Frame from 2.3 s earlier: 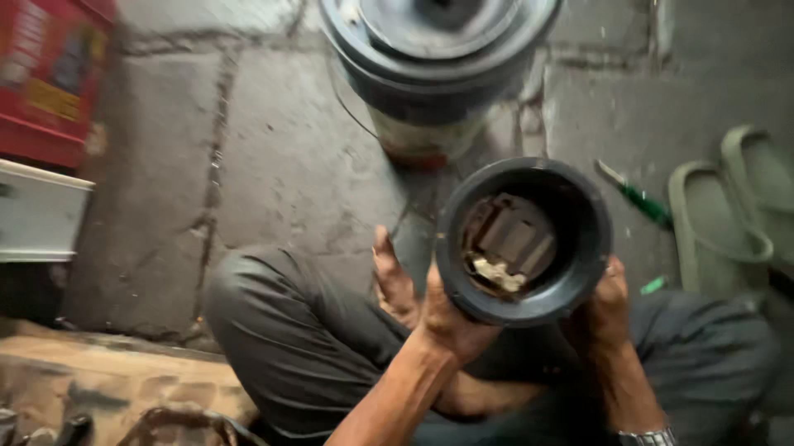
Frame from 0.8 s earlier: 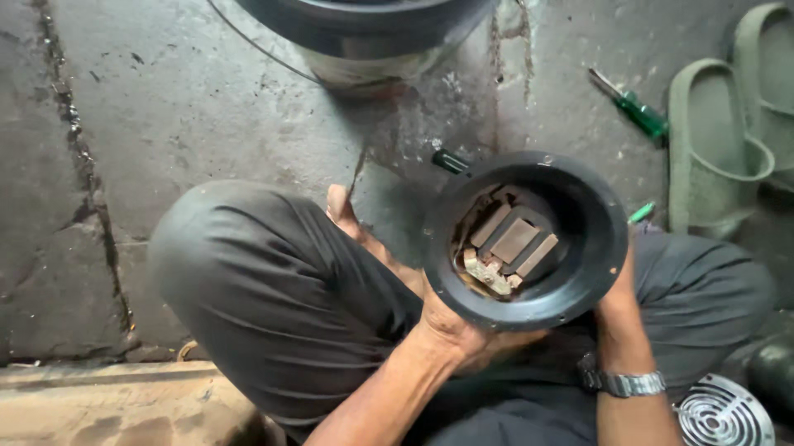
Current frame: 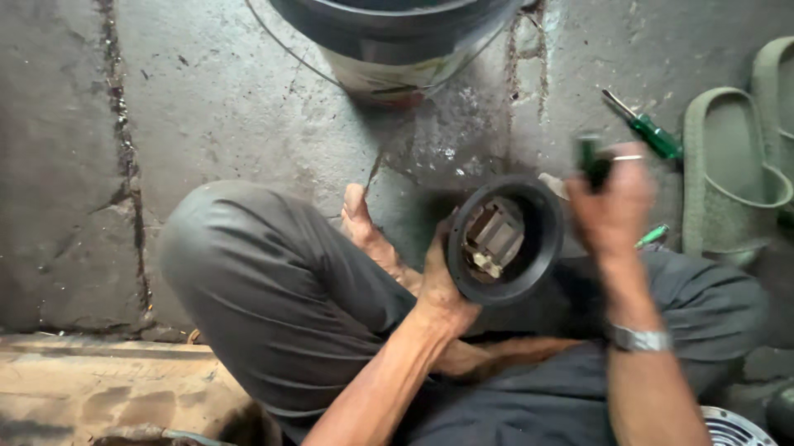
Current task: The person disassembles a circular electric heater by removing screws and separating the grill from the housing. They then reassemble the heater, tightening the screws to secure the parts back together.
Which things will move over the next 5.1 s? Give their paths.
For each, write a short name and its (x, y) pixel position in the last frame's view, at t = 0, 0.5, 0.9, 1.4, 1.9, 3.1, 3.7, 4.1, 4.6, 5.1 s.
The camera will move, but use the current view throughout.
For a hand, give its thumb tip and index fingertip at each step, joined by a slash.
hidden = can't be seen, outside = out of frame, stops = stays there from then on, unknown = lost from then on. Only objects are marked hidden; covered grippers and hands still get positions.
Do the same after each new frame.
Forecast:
round black heater housing: (504, 240) (504, 241) (507, 241) (507, 246) (507, 244) (508, 245) (508, 245) (505, 249) (484, 209) (508, 214)
long yellow-shaft screwdriver with green handle: (593, 159) (727, 256) (662, 207) (624, 202) (620, 210) (611, 170) (606, 156) (611, 160) (622, 208) (630, 267)
left hand: (452, 217)/(486, 210) (464, 210)/(489, 211) (476, 214)/(498, 223) (476, 214)/(494, 223) (473, 210)/(496, 218) (475, 217)/(495, 224) (474, 220)/(492, 227) (480, 234)/(491, 236) (480, 182)/(458, 186) (527, 239)/(513, 207)
right hand: (581, 175)/(608, 159) outside/(756, 268) (773, 263)/(696, 218) (727, 232)/(672, 211) (717, 240)/(668, 224) (707, 148)/(700, 177) (688, 108)/(672, 130) (708, 117)/(666, 125) (712, 196)/(684, 197) (668, 324)/(652, 325)

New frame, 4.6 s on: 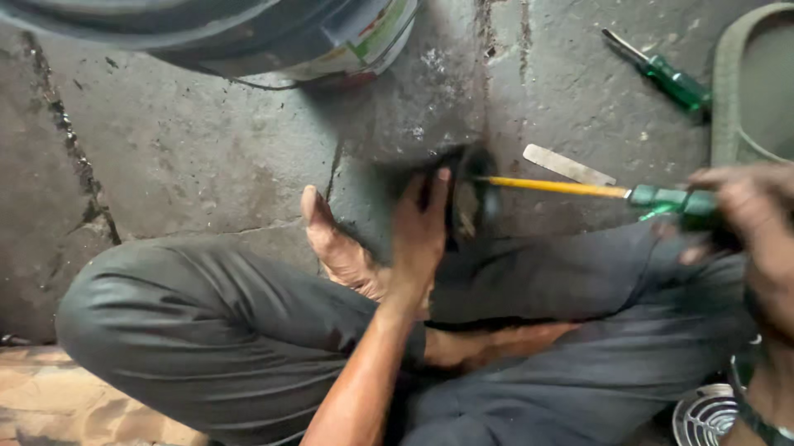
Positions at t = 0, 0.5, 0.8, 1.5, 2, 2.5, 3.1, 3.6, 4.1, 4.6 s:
round black heater housing: (457, 198) (480, 194) (460, 180) (462, 175) (464, 175) (465, 174) (465, 174) (467, 188) stops
long yellow-shaft screwdriver with green handle: (614, 193) (630, 250) (623, 241) (591, 219) (524, 105) stops
short green-handled screwdriver: (661, 73) (661, 73) (661, 73) (661, 73) (661, 73) (663, 87) (586, 134) (641, 105) stops
crumpled purple and red rag: hidden hidden hidden hidden hidden hidden hidden hidden (779, 313) outside
left hand: (446, 171)/(428, 171) (500, 236)/(481, 202) (491, 240)/(488, 184) (477, 232)/(440, 159) (477, 236)/(440, 156) (483, 239)/(445, 156) (490, 245)/(468, 164) (507, 246)/(498, 198) (451, 381)/(436, 320) outside
right hand: (730, 176)/(695, 174) (673, 319)/(657, 317) (642, 318)/(621, 321) (578, 310)/(565, 303) (588, 130)/(602, 118) (657, 115)/(687, 73) (600, 164)/(620, 140) outside (691, 308)/(696, 296) outside

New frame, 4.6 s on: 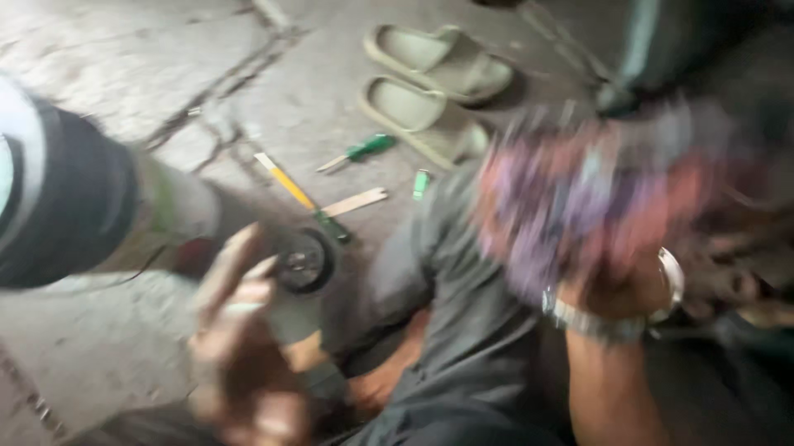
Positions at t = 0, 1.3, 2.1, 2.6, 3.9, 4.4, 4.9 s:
crumpled purple and red rag: (595, 198) (137, 322) (188, 299) (224, 285) (226, 308) stops
small silver wrench: hidden outside outside hidden (280, 247) (285, 241) (304, 255)
left hand: (241, 280)/(225, 262) (145, 317)/(132, 297) (193, 297)/(181, 289) (247, 282)/(213, 273) (318, 260)/(271, 226) (318, 260)/(275, 226) (320, 260)/(277, 229)
right hand: (635, 237)/(631, 189) outside outside (58, 153)/(39, 148) (266, 243)/(269, 238) (266, 256)/(282, 239) (288, 260)/(299, 268)

